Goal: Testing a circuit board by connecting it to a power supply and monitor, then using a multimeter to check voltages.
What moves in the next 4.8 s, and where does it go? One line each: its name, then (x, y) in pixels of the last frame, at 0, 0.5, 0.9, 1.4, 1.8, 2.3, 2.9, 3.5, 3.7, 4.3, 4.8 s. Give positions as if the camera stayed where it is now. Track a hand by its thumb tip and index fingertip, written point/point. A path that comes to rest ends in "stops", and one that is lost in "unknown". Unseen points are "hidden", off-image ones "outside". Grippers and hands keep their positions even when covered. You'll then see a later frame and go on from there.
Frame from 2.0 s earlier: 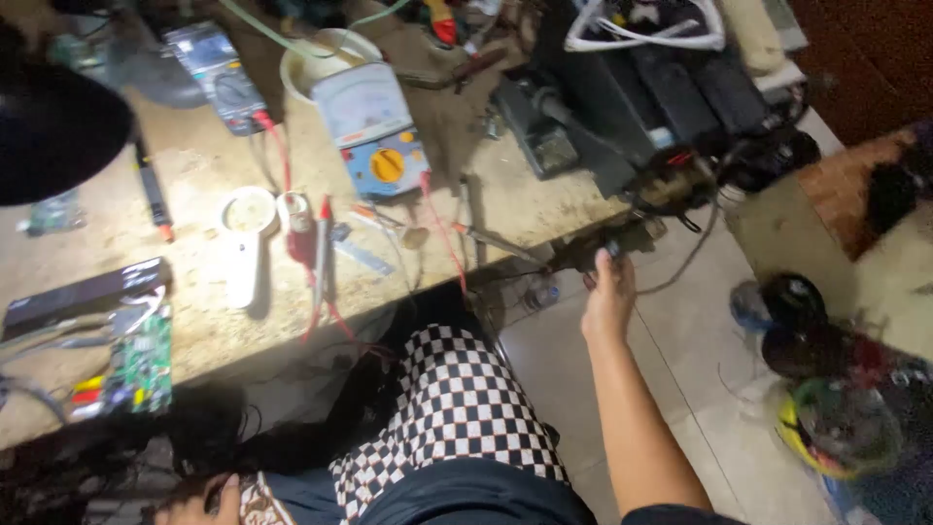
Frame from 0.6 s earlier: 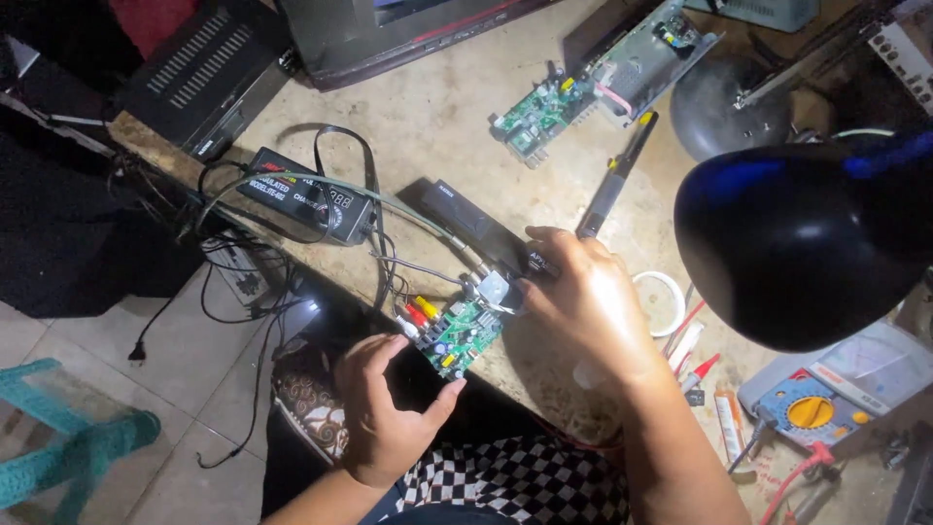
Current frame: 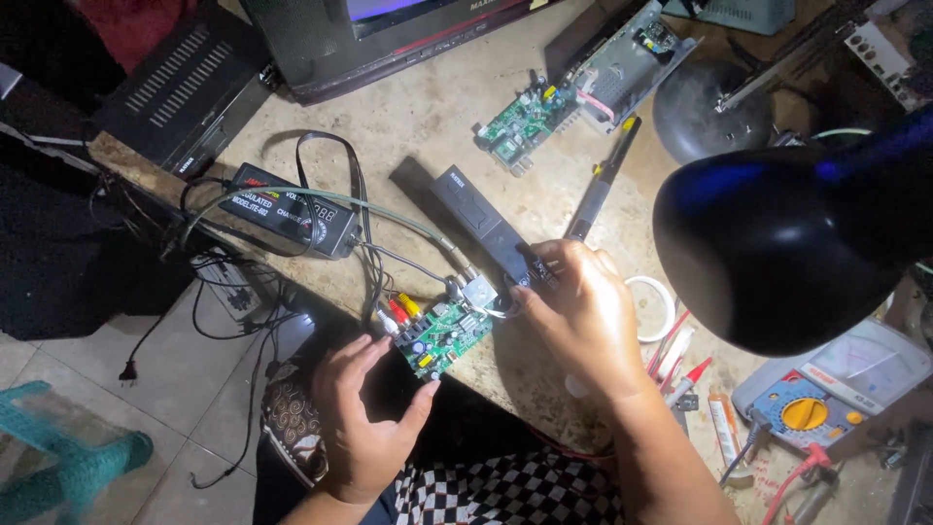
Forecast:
long black front panel: (490, 227) (494, 228) (500, 247) stops
white magnifying glass: (641, 318) (641, 318) (641, 318) (641, 318) (641, 318) (641, 318) (614, 343) (621, 345) (649, 346) (669, 345) (658, 343)
left hand: (432, 380)/(373, 347) (438, 392)/(374, 358) (319, 406)/(296, 386) (336, 399)/(294, 389) (339, 400)/(305, 389) (343, 395)/(332, 386) (331, 382)/(315, 382) (331, 384)/(311, 378) (329, 386)/(321, 388) (324, 388)/(308, 382) (322, 389)/(309, 384)
right hand: (519, 290)/(537, 257) (522, 294)/(536, 266) (555, 281)/(574, 265) (665, 253)/(664, 267) (670, 261)/(674, 247) (669, 265)/(680, 288) (644, 307)/(685, 314) (625, 331)/(645, 276) (644, 342)/(656, 276) (668, 332)/(683, 303) (667, 321)/(679, 260)

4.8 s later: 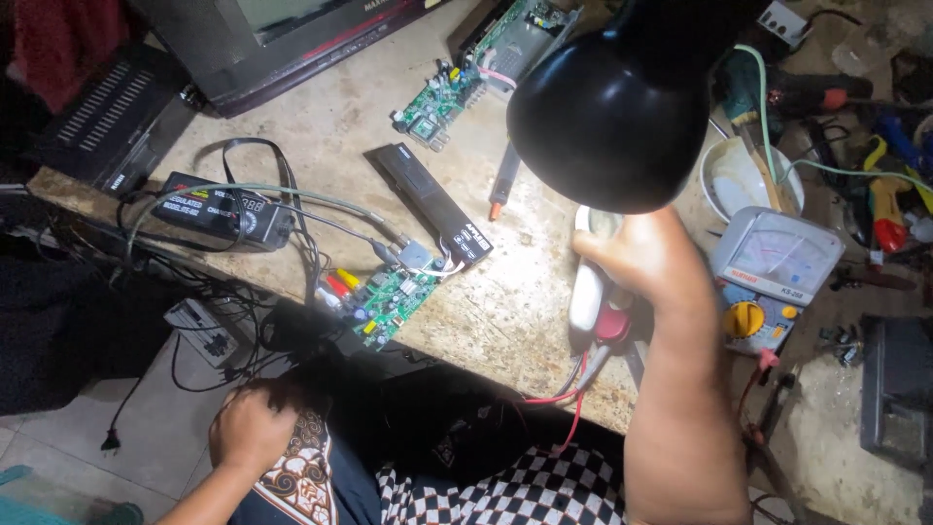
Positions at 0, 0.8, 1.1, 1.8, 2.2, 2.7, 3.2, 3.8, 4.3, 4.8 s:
left hand: (295, 396)/(283, 397) (273, 407)/(271, 405) stops
right hand: (583, 241)/(586, 187) (545, 239)/(570, 204) (545, 240)/(569, 202) (546, 240)/(568, 198) (544, 238)/(567, 195) (546, 242)/(570, 203) stops

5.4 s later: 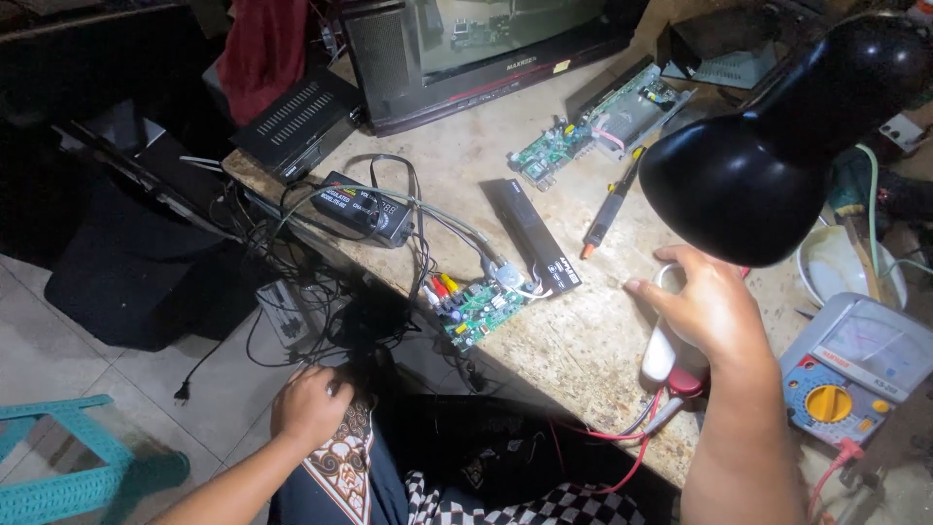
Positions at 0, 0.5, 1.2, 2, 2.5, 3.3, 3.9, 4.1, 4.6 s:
white magnifying glass: (662, 330) (675, 312) stops
red test lead with probe: (650, 429) (650, 429) (650, 429) (650, 429) (650, 429) (650, 429) (650, 459) stops
left hand: (347, 385)/(342, 386) (353, 380)/(340, 382) (344, 379)/(342, 380) (351, 380)/(334, 386) (355, 384)/(344, 381) (540, 463)/(527, 447) (494, 459)/(495, 448) (477, 463)/(464, 456) (502, 433)/(496, 423)
right hand: (631, 284)/(656, 256) (609, 276)/(622, 262) (491, 278)/(501, 267) (483, 397)/(475, 379) (572, 489)/(585, 489) (561, 459)/(576, 432) (664, 487)/(657, 479) (638, 490)/(634, 475) (621, 498)/(627, 479)

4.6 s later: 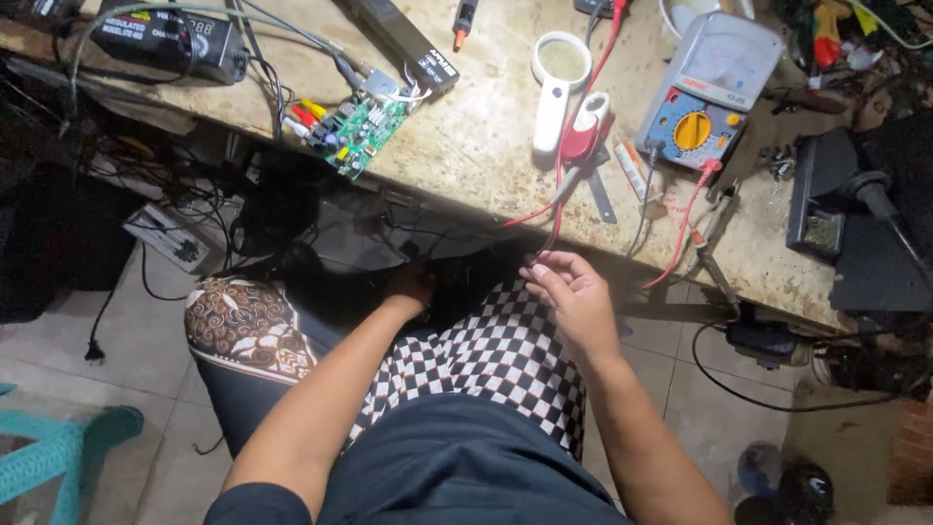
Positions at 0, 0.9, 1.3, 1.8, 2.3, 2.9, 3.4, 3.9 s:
grey test probe with black lead: hidden hidden (365, 292) (218, 276) (155, 132) (162, 78) (205, 6) outside
red test lead with probe: (557, 219) (566, 193) stops
left hand: (434, 272)/(428, 268) (461, 293)/(455, 299) (359, 276)/(364, 277) (238, 297)/(252, 280) (168, 173)/(164, 139) (191, 84)/(209, 80) outside/(248, 15) outside
right hand: (536, 266)/(540, 253) (476, 258)/(467, 264) (520, 281)/(498, 294) (520, 301)/(502, 302) (411, 208)/(410, 209) (364, 29)/(365, 20) (366, 78)/(385, 62) (352, 76)/(371, 68)

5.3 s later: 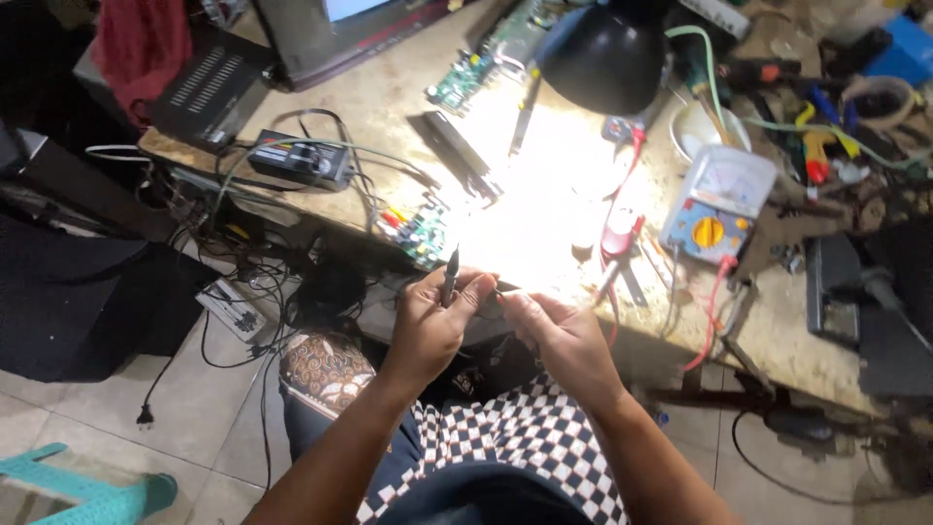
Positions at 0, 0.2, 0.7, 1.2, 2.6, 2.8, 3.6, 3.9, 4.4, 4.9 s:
grey test probe with black lead: (449, 279) (473, 287) (493, 297) (450, 315) hidden hidden (351, 418) (442, 418) (527, 403) (565, 399)
left hand: (496, 275)/(496, 277) (523, 288)/(522, 292) (546, 300)/(545, 308) (496, 305)/(500, 313) unknown
right hand: (516, 298)/(497, 310) (529, 315)/(514, 320) (555, 336)/(553, 328) (521, 333)/(526, 324) unknown

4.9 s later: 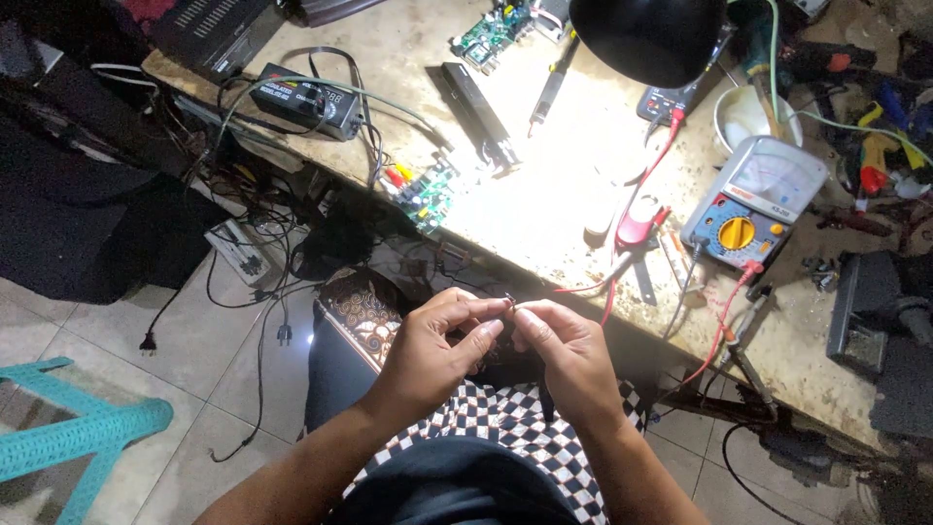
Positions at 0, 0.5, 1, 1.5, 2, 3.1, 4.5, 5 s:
grey test probe with black lead: (542, 376) (535, 337) (553, 396) (507, 335) (487, 332) (457, 356) (437, 352) (432, 359)
left hand: (495, 320)/(504, 296) (507, 330)/(520, 307) (495, 334)/(509, 313) (494, 333)/(509, 312) (471, 322)/(486, 317) (449, 347)/(451, 354) (404, 319)/(416, 312) (410, 326)/(424, 327)
right hand: (521, 311)/(507, 320) (532, 321)/(512, 329) (524, 326)/(507, 335) (517, 334)/(496, 334) (498, 341)/(489, 327) (459, 362)/(462, 356) (453, 384)/(449, 368) (441, 388)/(442, 371)

